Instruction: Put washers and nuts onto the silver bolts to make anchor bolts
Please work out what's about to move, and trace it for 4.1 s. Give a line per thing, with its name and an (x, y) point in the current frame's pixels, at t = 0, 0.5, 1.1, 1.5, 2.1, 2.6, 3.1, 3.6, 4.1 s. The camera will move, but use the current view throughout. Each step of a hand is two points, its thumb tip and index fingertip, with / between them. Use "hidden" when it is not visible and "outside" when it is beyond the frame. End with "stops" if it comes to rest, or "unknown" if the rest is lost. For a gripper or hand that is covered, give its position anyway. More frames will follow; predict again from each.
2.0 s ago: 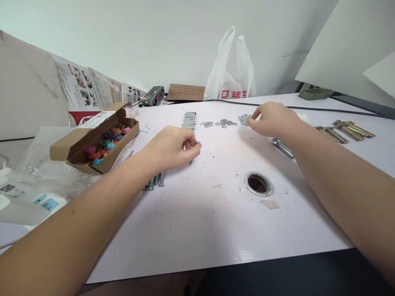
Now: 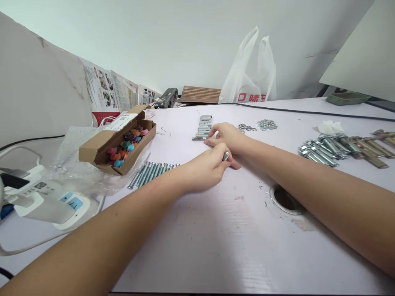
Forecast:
silver bolt: (226, 156) (225, 153) (224, 150) (222, 149) stops
silver metal sleeve: (199, 139) (204, 136) (231, 140) (214, 138) (215, 138) (216, 137) (218, 141) (219, 145) (219, 148)
left hand: (233, 165)/(227, 165) (235, 162)/(226, 160) (234, 158)/(221, 156) (232, 158)/(219, 159) (229, 157)/(219, 157) (230, 156)/(219, 156) (232, 157)/(220, 155) (231, 159)/(224, 155) (234, 157)/(227, 158)
right hand: (207, 143)/(210, 140) (216, 132)/(222, 139) (232, 125)/(256, 142) (223, 137)/(228, 149) (221, 138)/(231, 148) (222, 142)/(223, 147) (243, 118)/(244, 124) (234, 131)/(232, 129) (227, 131)/(230, 134)

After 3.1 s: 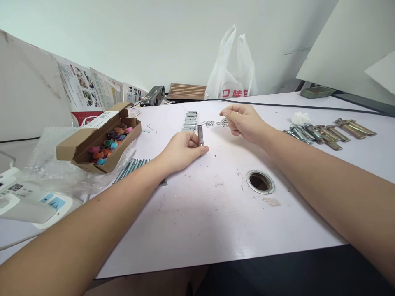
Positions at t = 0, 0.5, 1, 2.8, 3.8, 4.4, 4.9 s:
silver metal sleeve: (200, 135) (201, 139) (200, 142) stops
left hand: (211, 149)/(201, 148) (210, 150)/(205, 148) (212, 148)/(208, 150) (212, 148)/(207, 153) (212, 148)/(207, 154) (212, 149)/(202, 156) (212, 149)/(199, 156)
right hand: (220, 112)/(222, 118) (216, 126)/(215, 123) (209, 126)/(213, 129) (236, 111)/(245, 114) unknown

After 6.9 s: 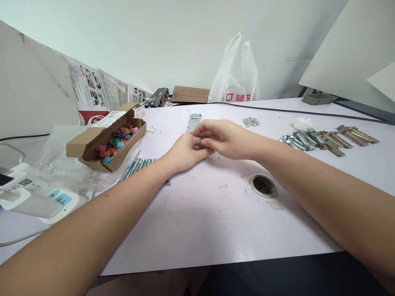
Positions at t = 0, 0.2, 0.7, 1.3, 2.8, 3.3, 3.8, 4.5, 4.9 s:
silver bolt: hidden hidden (206, 141) (207, 146) (207, 143) (252, 148) hidden hidden hidden
silver metal sleeve: hidden hidden hidden (206, 146) hidden (252, 147) hidden hidden hidden
silver hex nut: hidden hidden (207, 139) (207, 145) (207, 142) (252, 139) hidden hidden hidden
left hand: (215, 151)/(210, 155) (215, 151)/(210, 154) (214, 152)/(207, 158) (217, 152)/(206, 157) (215, 152)/(206, 158) (220, 158)/(214, 156) (217, 153)/(215, 156) (180, 135)/(172, 133) (178, 170)/(167, 167)
right hand: (205, 143)/(195, 141) (206, 142)/(196, 140) (207, 145)/(198, 137) (208, 139)/(216, 144) (203, 148)/(205, 145) (241, 137)/(261, 131) (252, 132)/(267, 128) (216, 136)/(217, 132) (199, 135)/(197, 135)

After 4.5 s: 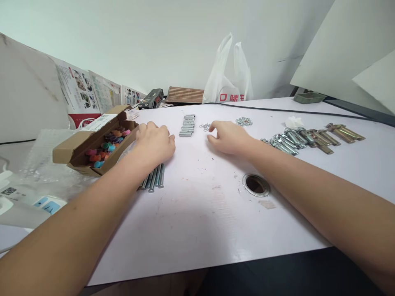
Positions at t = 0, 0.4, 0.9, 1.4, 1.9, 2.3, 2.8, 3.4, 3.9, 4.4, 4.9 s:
silver bolt: (162, 176) (162, 176) (183, 145) (188, 147) (186, 148) (187, 149) (187, 149) (187, 149) (187, 148) stops
silver metal sleeve: (185, 135) (185, 135) (196, 129) (195, 136) (191, 134) (187, 138) (187, 146) (187, 150) (188, 148) (189, 144) (190, 145)
flat metal washer: hidden hidden hidden hidden hidden hidden hidden hidden (219, 125) (221, 121) (187, 139)
left hand: (173, 138)/(165, 135) (171, 173)/(161, 170) (189, 139)/(188, 141) (194, 149)/(191, 147) (193, 150)/(189, 148) (191, 150)/(192, 147) (187, 153)/(194, 150) (194, 150)/(193, 151) (197, 146)/(195, 146) (196, 151)/(195, 149) (196, 150)/(194, 152)
right hand: (209, 138)/(210, 133) (192, 137)/(190, 137) (202, 134)/(204, 137) (201, 132)/(197, 135) (197, 129)/(193, 132) (189, 135)/(180, 137) (190, 149)/(184, 138) (212, 132)/(209, 128) (221, 126)/(222, 127) (222, 121)/(226, 126) (184, 136)/(195, 145)

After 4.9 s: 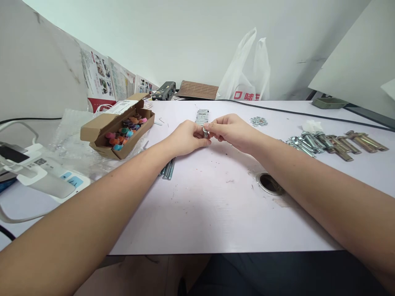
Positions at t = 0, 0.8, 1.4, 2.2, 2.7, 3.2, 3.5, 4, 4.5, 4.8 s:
small spring washer: hidden (221, 125) (205, 128) (206, 132) stops
silver hex nut: hidden hidden hidden (252, 122) (242, 115) (208, 130) stops
right hand: (203, 126)/(212, 137) (223, 127)/(228, 131) (203, 126)/(210, 137) (251, 125)/(256, 126) (243, 116)/(247, 121) (211, 133)/(203, 134) (205, 135)/(210, 132) (209, 123)/(217, 139) (209, 133)/(204, 135) (206, 134)/(212, 134)

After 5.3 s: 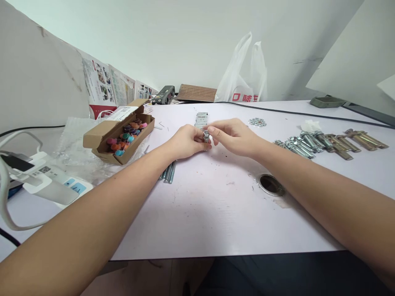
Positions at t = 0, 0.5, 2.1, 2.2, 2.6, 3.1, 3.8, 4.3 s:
silver bolt: (172, 173) (172, 173) (172, 173) (178, 170) (197, 159) (205, 143) (204, 147) (201, 141)
silver metal sleeve: hidden hidden (199, 130) (199, 130) (199, 130) (201, 128) (209, 135) (201, 140)
left hand: (212, 148)/(210, 149) (213, 149)/(211, 148) (181, 163)/(171, 158) unknown
right hand: (207, 128)/(218, 142) (217, 114)/(231, 141) (245, 126)/(250, 130) (242, 127)/(244, 128) (205, 131)/(204, 127) (207, 131)/(215, 138) (208, 132)/(208, 136) (197, 151)/(208, 154)

